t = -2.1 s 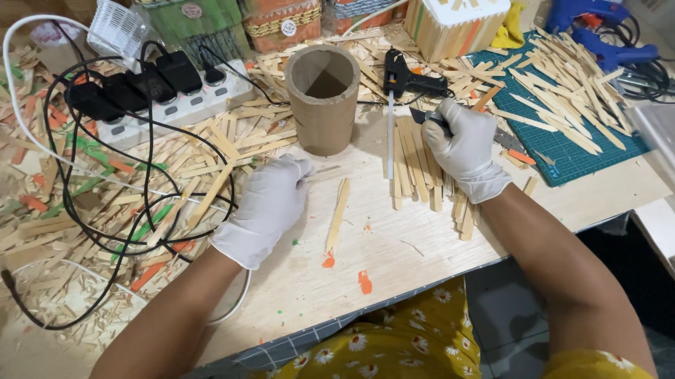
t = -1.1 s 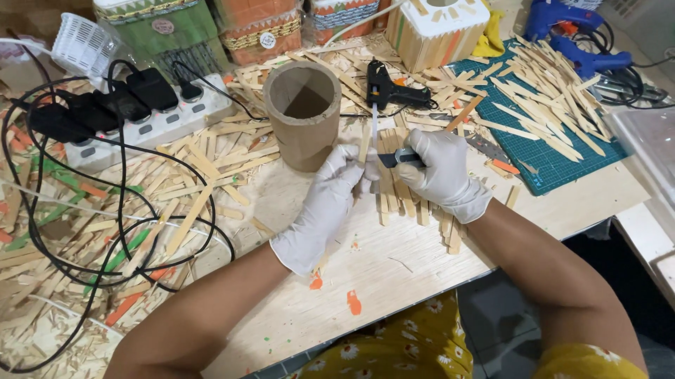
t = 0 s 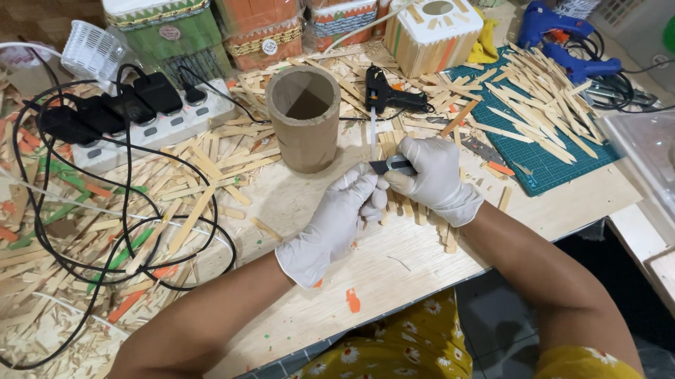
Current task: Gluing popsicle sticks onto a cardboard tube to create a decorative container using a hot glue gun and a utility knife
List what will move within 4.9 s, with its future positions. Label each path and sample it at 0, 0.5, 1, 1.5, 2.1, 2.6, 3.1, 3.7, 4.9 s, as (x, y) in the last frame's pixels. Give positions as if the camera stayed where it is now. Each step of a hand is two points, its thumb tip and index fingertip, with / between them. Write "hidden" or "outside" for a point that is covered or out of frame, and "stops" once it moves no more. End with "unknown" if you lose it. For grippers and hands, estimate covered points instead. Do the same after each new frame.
black utility knife: (392, 164) (398, 169) (433, 115) (396, 163) (393, 176) (430, 121) (420, 126) (448, 117) (456, 109)
wooden popsicle stick: hidden hidden hidden (363, 180) (369, 218) (376, 193) (380, 193) (320, 220) (320, 220)
left hand: (374, 171)/(383, 182) (387, 183)/(389, 192) (387, 199)/(394, 220) (366, 173)/(372, 170) (374, 185)/(383, 193) (381, 191)/(386, 198) (394, 191)/(391, 183) (307, 196)/(295, 192) (400, 199)/(395, 181)
right hand: (377, 175)/(403, 162) (383, 184)/(410, 160) (416, 117)/(440, 118) (378, 178)/(406, 160) (377, 190)/(405, 168) (409, 124)/(431, 122) (405, 131)/(430, 128) (432, 115)/(451, 124) (448, 106)/(461, 114)

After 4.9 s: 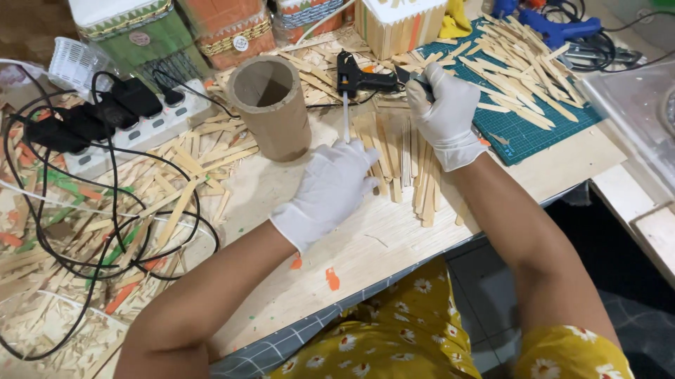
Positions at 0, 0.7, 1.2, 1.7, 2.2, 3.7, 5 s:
black utility knife: (419, 83) (438, 66) (452, 54) (442, 54) (445, 52) (440, 55) (367, 143)
wooden popsicle stick: hidden hidden hidden hidden (390, 98) (382, 106) (338, 157)
bunch of wooden popsicle sticks: (399, 156) (397, 141) (394, 140) (395, 142) (399, 139) (300, 111) (300, 111)
left hand: (371, 177)/(364, 160) (452, 209)/(469, 179) (389, 144)/(370, 123) (400, 133)/(386, 114) (391, 117)/(377, 104) (383, 90)/(376, 82) (342, 146)/(354, 159)
right hand: (410, 81)/(425, 88) (536, 21)/(528, 14) (447, 51)/(452, 66) (439, 54)/(445, 69) (441, 51)/(448, 70) (436, 55)/(444, 74) (351, 155)/(376, 145)

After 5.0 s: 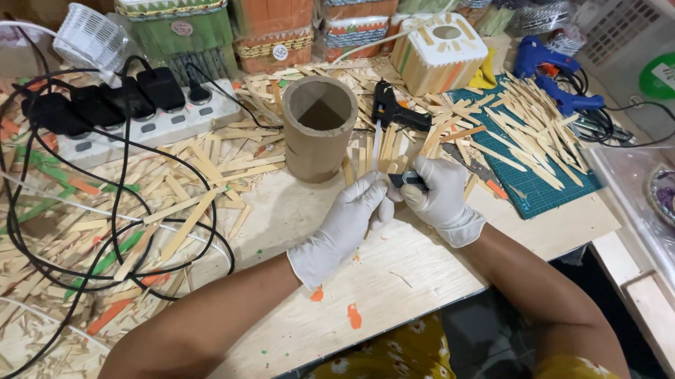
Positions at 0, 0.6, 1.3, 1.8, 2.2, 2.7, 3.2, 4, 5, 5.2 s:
black utility knife: (408, 180) (404, 185) (410, 181) (462, 119) (423, 167) (406, 184) (407, 184) (439, 139) (408, 190) (412, 192)
wooden popsicle stick: (378, 189) (374, 214) (384, 225) (404, 238) (383, 195) (384, 217) (388, 225) (408, 212) (381, 230) (387, 237)
left hand: (383, 180)/(393, 195) (383, 178)/(393, 199) (393, 186)/(400, 204) (412, 219)/(417, 238) (384, 180)/(401, 188) (393, 191)/(395, 200) (401, 194)/(402, 204) (416, 214)/(416, 228) (393, 198)/(398, 209) (399, 206)/(406, 218)
right hand: (395, 191)/(413, 183) (387, 194)/(415, 185) (397, 193)/(425, 175) (447, 121)/(465, 130) (404, 171)/(430, 168) (391, 192)/(417, 181) (394, 198)/(417, 181) (423, 142)/(440, 142) (395, 204)/(414, 186) (400, 210)/(418, 184)

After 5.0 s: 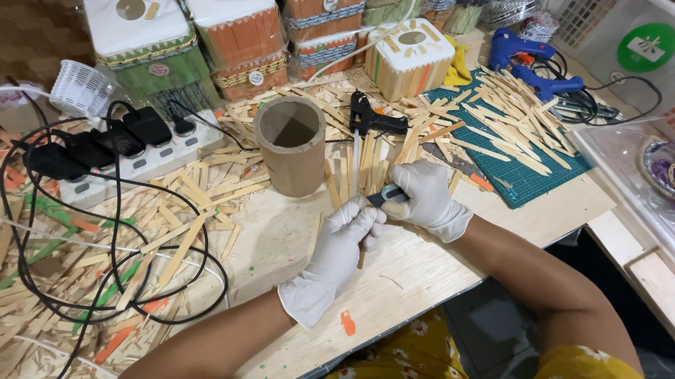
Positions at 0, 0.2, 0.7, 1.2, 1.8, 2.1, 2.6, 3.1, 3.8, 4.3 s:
black utility knife: (388, 195) (392, 196) (406, 172) (391, 195) (424, 143) (421, 147) (422, 151) (409, 133) (411, 146) (393, 177)
wooden popsicle stick: (365, 237) (370, 244) (371, 201) (366, 217) (403, 244) (393, 213) (376, 200) (359, 175) (361, 185) (356, 190)
left hand: (373, 205)/(379, 215) (379, 211)/(386, 223) (371, 203)/(374, 216) (374, 205)/(379, 212) (405, 250)/(403, 260) (397, 221)/(401, 229) (363, 200)/(389, 197) (350, 201)/(350, 203) (353, 201)/(353, 174) (362, 202)/(368, 189)
right hand: (374, 210)/(395, 190) (380, 216)/(398, 188) (389, 177)/(408, 172) (375, 210)/(399, 191) (410, 137)/(423, 148) (406, 146)/(417, 151) (412, 153)/(423, 158) (412, 140)/(408, 149) (410, 151)/(419, 158) (386, 185)/(398, 179)

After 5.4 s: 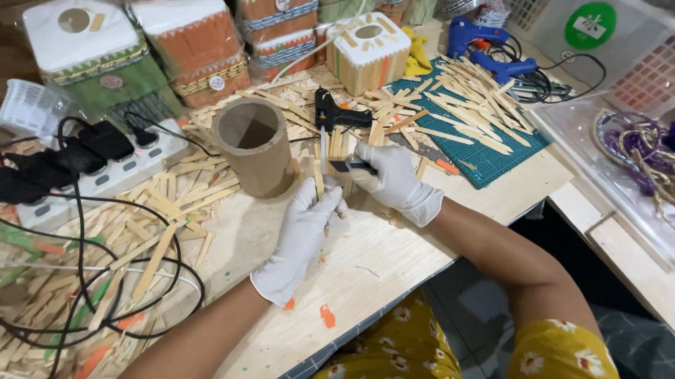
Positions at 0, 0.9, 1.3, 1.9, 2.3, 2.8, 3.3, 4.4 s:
black utility knife: (352, 165) (356, 96) (373, 41) (412, 26) (422, 10) outside hidden (41, 194)
black hot glue gun: (335, 114) (328, 97) (340, 52) (370, 8) outside outside hidden outside
wooden popsicle stick: (320, 187) (85, 248) (131, 255) (228, 62) outside (300, 4) (254, 46) hidden
left hand: (338, 188)/(339, 185) (145, 241)/(142, 232) (168, 263)/(175, 250) (251, 87)/(255, 78) (315, 30)/(299, 6) (313, 32)/(312, 23) (278, 82)/(266, 55) outside/(123, 361)
right hand: (347, 174)/(361, 166) (347, 114)/(351, 100) (356, 75)/(362, 70) (384, 42)/(389, 36) (391, 23)/(392, 31) (395, 3)/(391, 5) outside (7, 236)/(6, 215)

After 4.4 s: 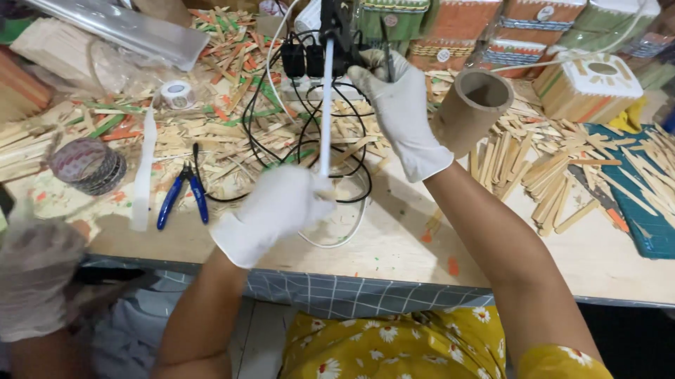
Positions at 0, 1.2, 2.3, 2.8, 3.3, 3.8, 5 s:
black utility knife: (388, 58) (228, 116) (256, 113) (239, 105) (235, 107) (255, 115) (272, 101)
black hot glue gun: (337, 37) (206, 103) (233, 102) (212, 101) (213, 103) (227, 109) (234, 81)
wooden popsicle stick: hidden (354, 233) (347, 238) (347, 235) (348, 236) (350, 235) (157, 111)
left hand: (325, 207)/(330, 194) (351, 242)/(347, 234) (342, 247)/(331, 242) (344, 247)/(340, 236) (346, 247)/(339, 238) (347, 243)/(336, 239) (173, 118)/(152, 112)
right hand: (356, 73)/(360, 61) (226, 125)/(234, 91) (250, 122)/(257, 99) (242, 111)/(239, 95) (238, 111)/(239, 98) (254, 121)/(256, 103) (262, 107)/(260, 85)

